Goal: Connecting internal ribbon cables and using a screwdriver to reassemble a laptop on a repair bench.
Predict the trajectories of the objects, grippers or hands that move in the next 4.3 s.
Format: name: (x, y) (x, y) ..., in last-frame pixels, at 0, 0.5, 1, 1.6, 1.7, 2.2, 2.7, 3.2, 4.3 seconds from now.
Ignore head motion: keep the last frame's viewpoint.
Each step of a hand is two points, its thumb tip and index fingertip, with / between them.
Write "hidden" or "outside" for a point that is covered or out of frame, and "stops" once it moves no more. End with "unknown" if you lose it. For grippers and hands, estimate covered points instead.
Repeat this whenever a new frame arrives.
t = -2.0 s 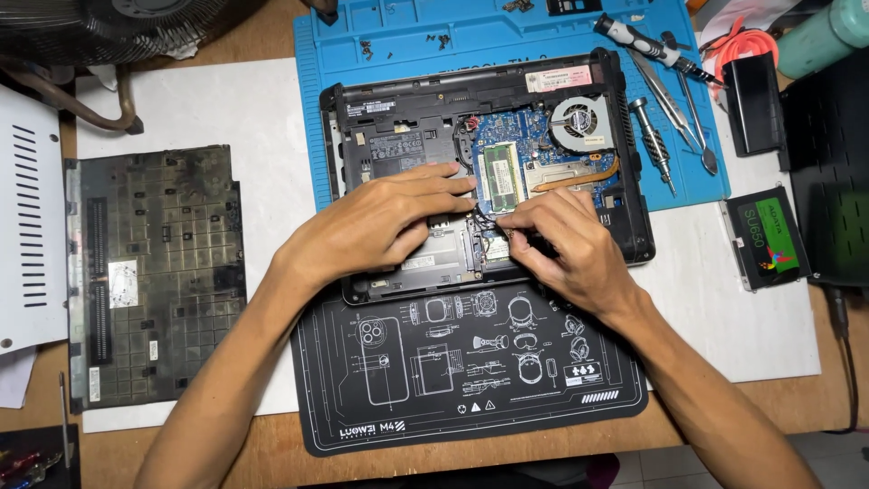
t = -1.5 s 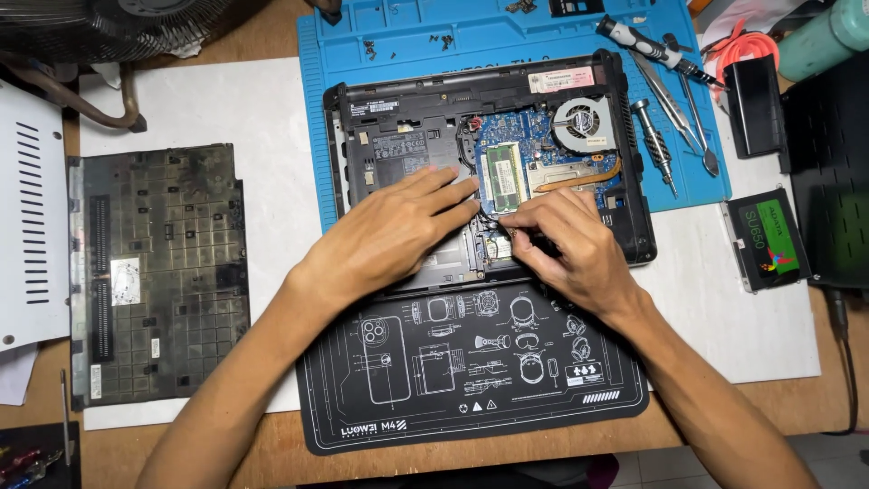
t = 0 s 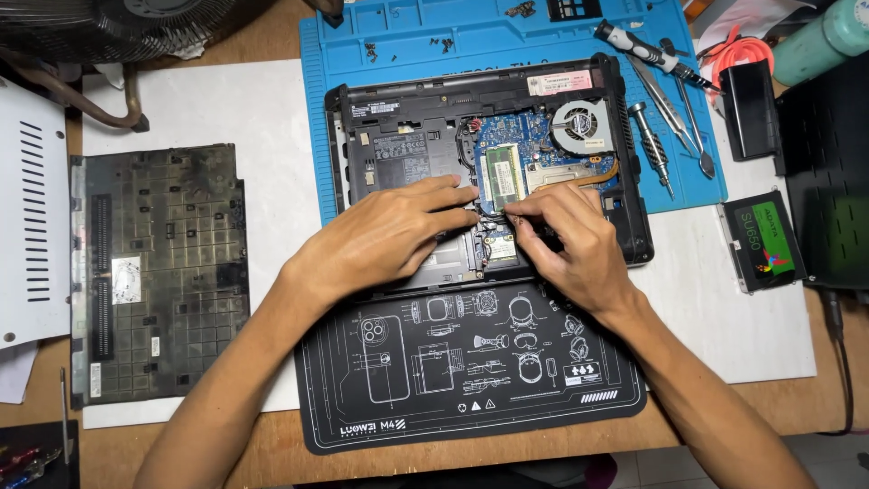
left hand: (429, 238)/(468, 225) (452, 235)/(479, 212) (495, 256)/(483, 230) (458, 225)/(472, 209) (459, 224)/(475, 208) (456, 246)/(478, 227) (457, 238)/(477, 225) (453, 242)/(473, 227) (450, 242)/(474, 227)
right hand: (520, 220)/(509, 214) (517, 222)/(508, 218) (513, 223)/(507, 221) (505, 231)/(502, 229) (502, 231)/(502, 230) (500, 232)/(497, 229) (501, 235)/(495, 226) (505, 230)/(502, 226) (505, 229)/(500, 224)

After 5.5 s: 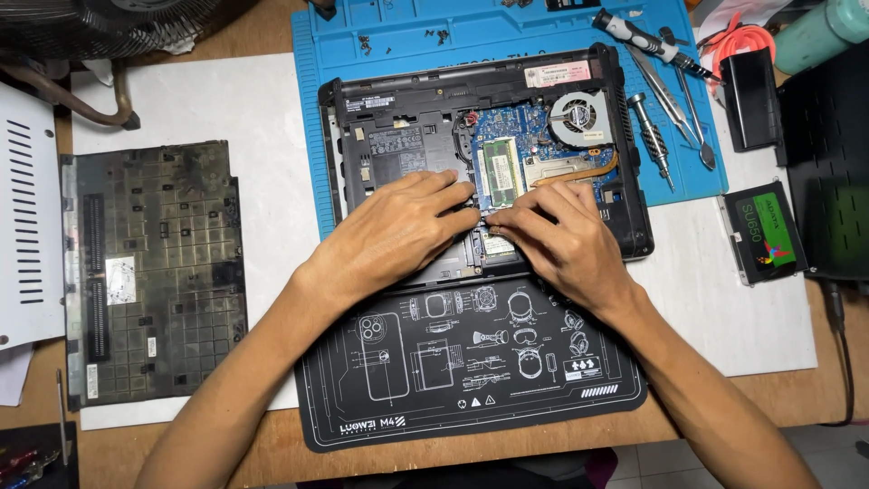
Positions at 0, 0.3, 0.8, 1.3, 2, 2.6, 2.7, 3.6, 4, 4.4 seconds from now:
left hand: (456, 229)/(472, 222) (454, 230)/(471, 219) (443, 231)/(472, 217) (446, 230)/(471, 216) (455, 245)/(468, 230) (466, 248)/(477, 233) (456, 242)/(469, 231) (467, 242)/(477, 233) stops

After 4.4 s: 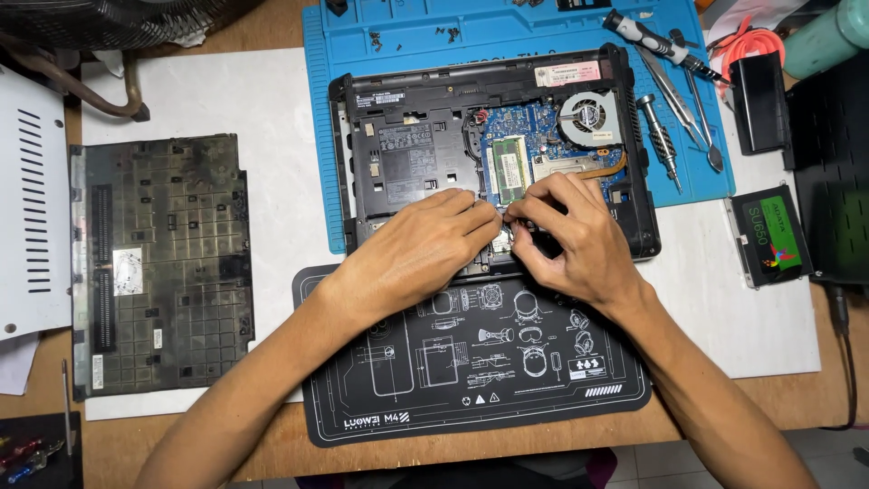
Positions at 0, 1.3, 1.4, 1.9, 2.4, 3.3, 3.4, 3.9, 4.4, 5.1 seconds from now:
left hand: (474, 234)/(486, 230) (489, 273)/(480, 244) (491, 272)/(483, 250) (483, 260)/(481, 258) (483, 247)/(481, 250) (489, 251)/(486, 247) (489, 253)/(487, 249) (486, 255)/(483, 251) (490, 261)/(491, 251) (494, 263)/(492, 245)
right hand: (518, 225)/(513, 220) (510, 234)/(505, 227) (511, 232)/(505, 227) (510, 234)/(505, 227) (510, 231)/(504, 224) (511, 231)/(505, 224) (510, 231)/(505, 224) (509, 232)/(504, 225) (500, 226)/(505, 219) (497, 225)/(504, 222)

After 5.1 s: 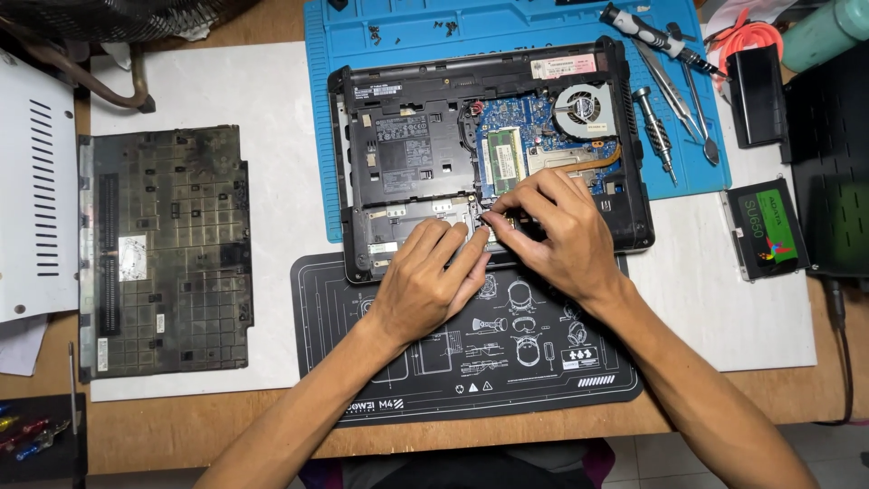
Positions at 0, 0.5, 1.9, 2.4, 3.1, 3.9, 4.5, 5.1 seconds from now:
left hand: (486, 251)/(484, 234) (484, 250)/(484, 232) (471, 248)/(481, 226) (475, 247)/(478, 228) (480, 245)/(479, 233) (478, 247)/(478, 242) (464, 252)/(478, 250) (467, 253)/(479, 248)

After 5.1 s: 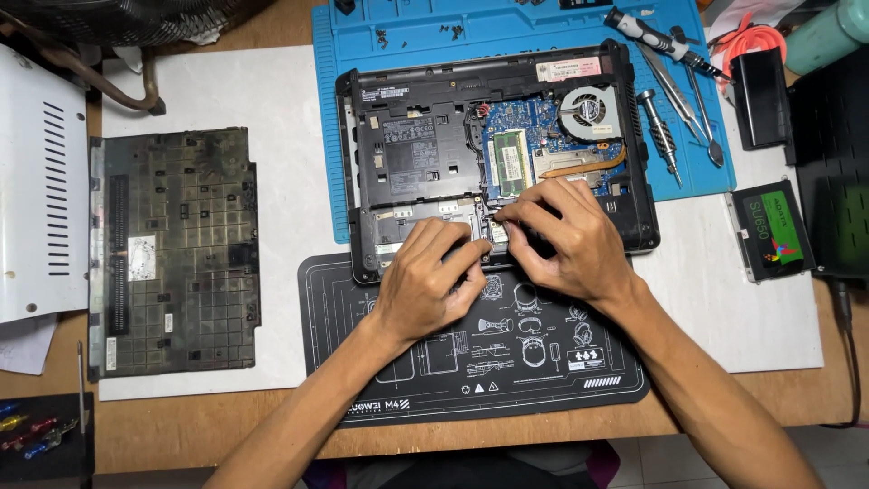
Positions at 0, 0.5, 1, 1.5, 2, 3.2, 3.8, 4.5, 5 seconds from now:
metal tweezers: (669, 91) (669, 91) (669, 91) (669, 91) (671, 70) (700, 122) (702, 171) (768, 163) (687, 202)
left hand: (474, 253)/(485, 248) (476, 247)/(488, 225) (482, 247)/(486, 222) (491, 255)/(496, 228) (495, 259)/(490, 238) (501, 269)/(487, 236) (502, 269)/(500, 224) (505, 267)/(505, 220) (503, 268)/(504, 216)
right hand: (510, 224)/(503, 219) (512, 224)/(506, 223) (536, 206)/(521, 205) (523, 208)/(515, 206) (678, 111)/(683, 98) (682, 123)/(695, 121) (655, 144)/(694, 154) (718, 139)/(730, 140) (637, 173)/(653, 170)

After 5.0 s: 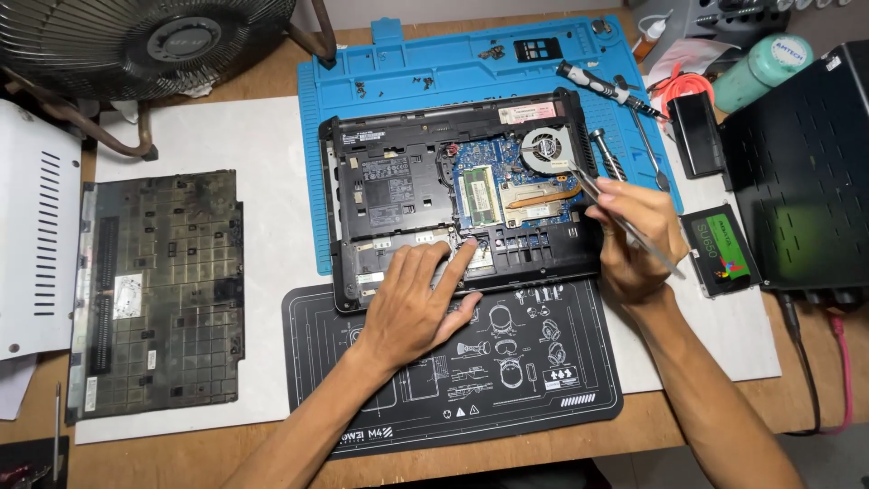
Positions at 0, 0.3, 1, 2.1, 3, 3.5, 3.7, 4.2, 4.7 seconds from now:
metal tweezers: (629, 225) (622, 214) (574, 216) (571, 220) (578, 222) (569, 226) (560, 228) stops
right hand: (586, 201)/(599, 199) (575, 209)/(592, 202) (543, 220)/(573, 204) (540, 221)/(577, 206) (546, 220)/(579, 210) (535, 226)/(569, 216) (529, 230)/(563, 217) stops

